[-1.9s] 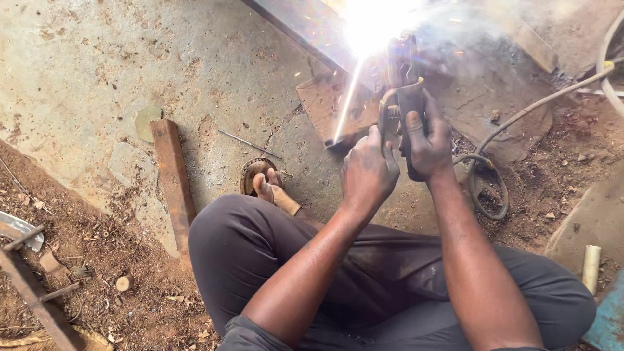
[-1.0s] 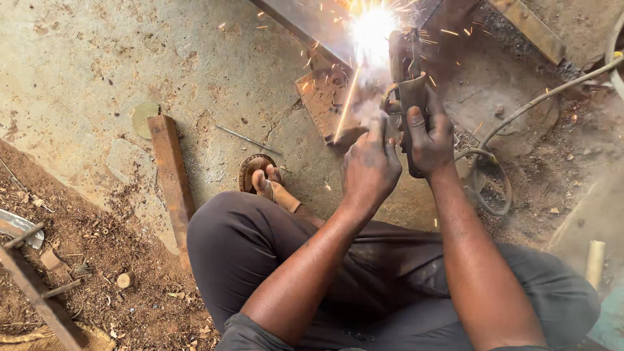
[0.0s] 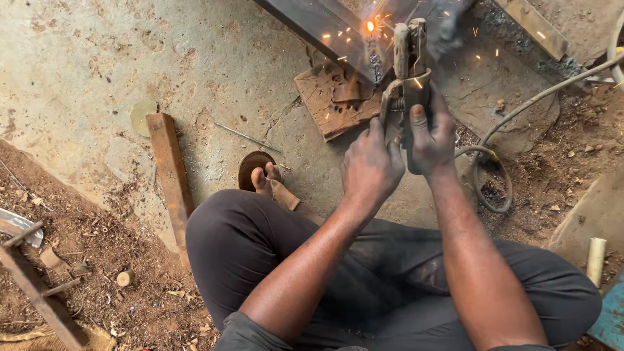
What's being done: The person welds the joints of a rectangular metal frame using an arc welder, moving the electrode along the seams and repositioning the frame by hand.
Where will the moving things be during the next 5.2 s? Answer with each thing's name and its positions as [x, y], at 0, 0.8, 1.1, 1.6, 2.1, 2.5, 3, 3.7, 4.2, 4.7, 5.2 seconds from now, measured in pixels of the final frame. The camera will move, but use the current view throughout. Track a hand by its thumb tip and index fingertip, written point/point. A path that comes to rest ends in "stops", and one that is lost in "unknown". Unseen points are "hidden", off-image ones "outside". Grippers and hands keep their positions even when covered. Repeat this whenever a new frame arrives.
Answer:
left hand: [394, 141]/[377, 125] [393, 144]/[379, 135] [392, 146]/[377, 135] [395, 146]/[378, 137] stops
right hand: [414, 102]/[423, 78] [411, 108]/[411, 86] [409, 109]/[415, 84] [412, 110]/[418, 85] [410, 112]/[416, 88] [412, 113]/[418, 90] [411, 111]/[414, 89] [413, 114]/[420, 90] [413, 114]/[418, 89] [415, 113]/[420, 86] [413, 112]/[415, 91]

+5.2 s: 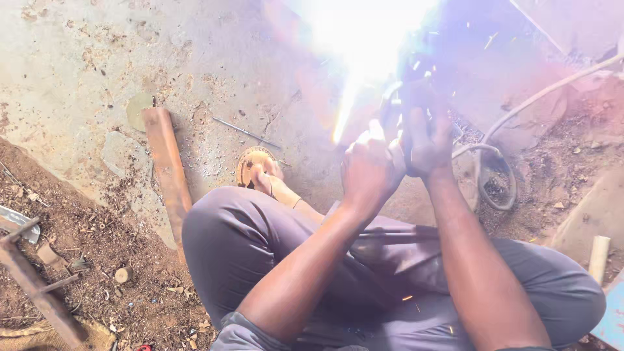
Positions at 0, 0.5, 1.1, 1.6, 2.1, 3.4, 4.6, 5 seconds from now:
welding electrode holder: [413, 96] [412, 93] [417, 92] [407, 90] [408, 87] [431, 98] [415, 93] [419, 88]
thin metal rod: [247, 133] [247, 133] [247, 133] [247, 133] [247, 133] [247, 133] [326, 52] [336, 38]
left hand: [395, 143]/[377, 134] [396, 141]/[375, 134] [394, 139]/[375, 124] [394, 136]/[375, 129] [393, 136]/[376, 136] [236, 133]/[222, 135] [319, 50]/[319, 44] [323, 40]/[325, 36]
right hand: [414, 106]/[416, 84] [414, 107]/[418, 82] [418, 105]/[420, 84] [409, 100]/[410, 79] [411, 97]/[414, 72] [444, 90]/[434, 73] [384, 114]/[421, 82] [391, 112]/[418, 79]

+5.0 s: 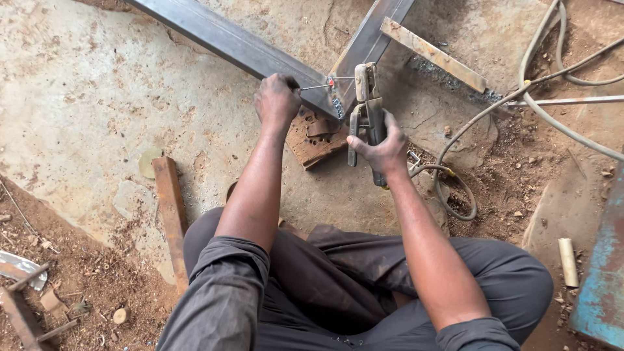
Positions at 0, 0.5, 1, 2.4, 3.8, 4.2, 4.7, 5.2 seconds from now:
welding electrode holder: [372, 119] [369, 118] [368, 129] [368, 124] hidden [365, 134] [373, 128] [381, 135]
thin metal rod: [306, 89] [309, 84] [314, 91] hidden hidden hidden [242, 83] [255, 122]
left hand: [296, 91]/[297, 88] [298, 84]/[300, 82] [302, 88]/[302, 84] [302, 80]/[302, 83] [305, 93]/[300, 82] [303, 93]/[300, 91] [250, 99]/[244, 97] [346, 180]/[341, 165]
right hand: [351, 137]/[373, 114] [346, 137]/[371, 110] [346, 143]/[371, 114] [345, 141]/[368, 114] [345, 142]/[377, 112] [342, 148]/[377, 114] [349, 147]/[375, 117] [356, 155]/[382, 134]

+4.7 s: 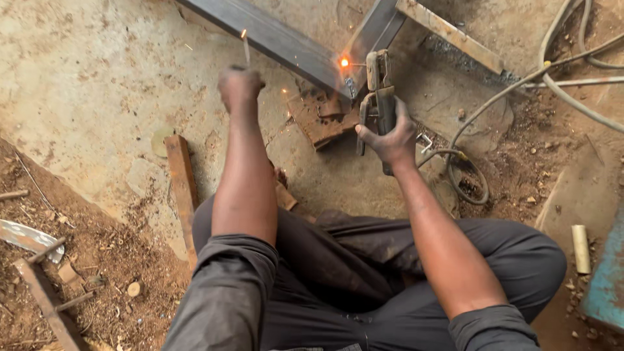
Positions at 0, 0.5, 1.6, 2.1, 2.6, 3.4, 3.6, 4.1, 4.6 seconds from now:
welding electrode holder: [383, 107] [392, 115] [375, 115] [374, 116] [375, 116] [378, 123] [378, 123] stops
thin metal rod: [247, 59] [261, 100] stops
left hand: [255, 77]/[249, 75] [354, 162]/[348, 147] [365, 165]/[345, 142] [366, 166]/[345, 145] [365, 167]/[353, 155] [380, 181]/[347, 150] stops
right hand: [358, 128]/[386, 96] [364, 137]/[392, 114] [350, 136]/[374, 110] [349, 137]/[372, 109] [353, 133]/[373, 110] [352, 144]/[376, 120] [352, 144]/[376, 123] [358, 148]/[378, 122] [353, 147]/[377, 125]

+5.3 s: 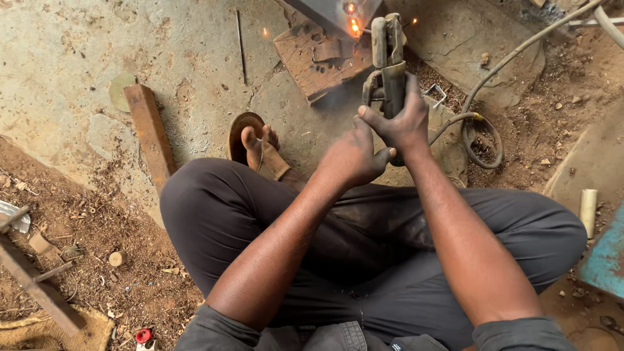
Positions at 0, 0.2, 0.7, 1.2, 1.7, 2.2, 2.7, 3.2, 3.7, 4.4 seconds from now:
welding electrode holder: [392, 84] [390, 86] [394, 90] [369, 98] [393, 89] [391, 89] [391, 86] stops
left hand: [392, 153]/[354, 118] [393, 154]/[354, 124] [396, 154]/[361, 131] [391, 169]/[360, 146] [399, 164]/[355, 115] [399, 163]/[353, 116] [396, 160]/[355, 116] stops
right hand: [360, 109]/[390, 81] [359, 112]/[390, 84] [365, 113]/[390, 87] [353, 123]/[384, 83] [361, 111]/[392, 86] [362, 113]/[391, 84] [360, 109]/[390, 84] stops

